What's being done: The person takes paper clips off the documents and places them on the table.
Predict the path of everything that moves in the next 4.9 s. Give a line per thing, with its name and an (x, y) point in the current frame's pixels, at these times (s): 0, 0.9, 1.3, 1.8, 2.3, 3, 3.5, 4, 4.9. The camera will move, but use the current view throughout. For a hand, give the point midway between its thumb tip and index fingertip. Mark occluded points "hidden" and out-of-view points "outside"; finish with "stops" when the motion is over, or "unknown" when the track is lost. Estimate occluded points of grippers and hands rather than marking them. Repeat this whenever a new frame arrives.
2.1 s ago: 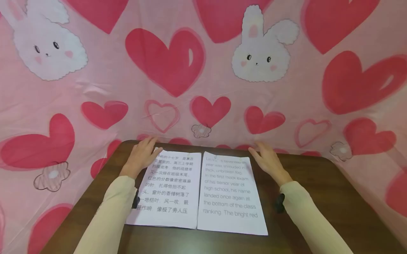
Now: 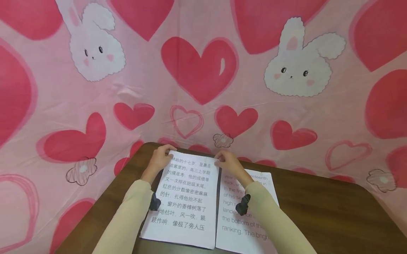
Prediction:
yellow paper clip: hidden hidden hidden hidden (214, 152) (266, 161) (287, 183) stops
right hand: (215, 162) (207, 161) (207, 159) (207, 157) (212, 151) (266, 163) (286, 185) (285, 184) (237, 156)

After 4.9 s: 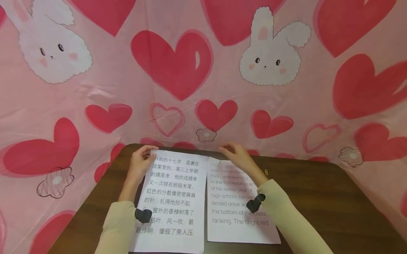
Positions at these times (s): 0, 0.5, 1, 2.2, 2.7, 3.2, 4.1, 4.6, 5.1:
pale pink paper clip: hidden hidden hidden (167, 150) (183, 139) (224, 144) (270, 168) (273, 171) (272, 171)
right hand: (219, 149) (179, 149) (166, 155) (165, 150) (181, 140) (223, 143) (271, 167) (275, 172) (274, 171)

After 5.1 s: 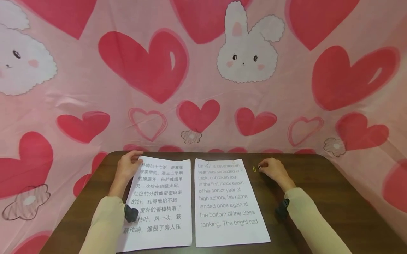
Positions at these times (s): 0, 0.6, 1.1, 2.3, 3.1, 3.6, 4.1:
left hand: (139, 156) (150, 157) (179, 159) (198, 160) (196, 153) (197, 155) (199, 155)
right hand: (261, 168) (263, 165) (253, 160) (240, 162) (242, 154) (241, 152) (238, 157)

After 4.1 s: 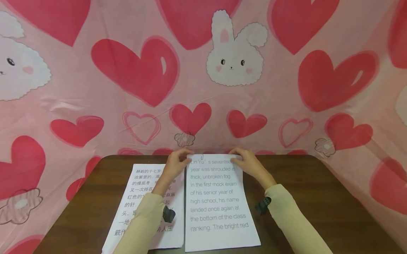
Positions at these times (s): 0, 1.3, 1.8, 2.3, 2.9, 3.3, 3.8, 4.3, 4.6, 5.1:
yellow paper clip: hidden hidden (235, 154) (244, 154) (259, 170) stops
right hand: (230, 158) (230, 157) (235, 154) (246, 154) (260, 171) (258, 170) (258, 161) (229, 154) (208, 157) (200, 162)

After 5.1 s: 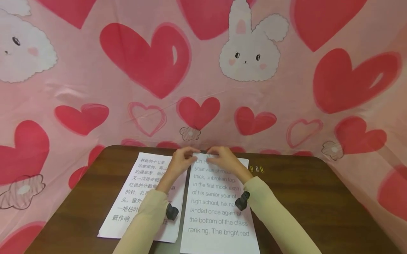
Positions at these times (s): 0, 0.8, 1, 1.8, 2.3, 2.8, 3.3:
dark green paper clip: (207, 156) (208, 155) (213, 150) (261, 160) (267, 169) stops
right hand: (206, 158) (208, 155) (213, 150) (261, 161) (268, 169) (269, 169) (269, 166)

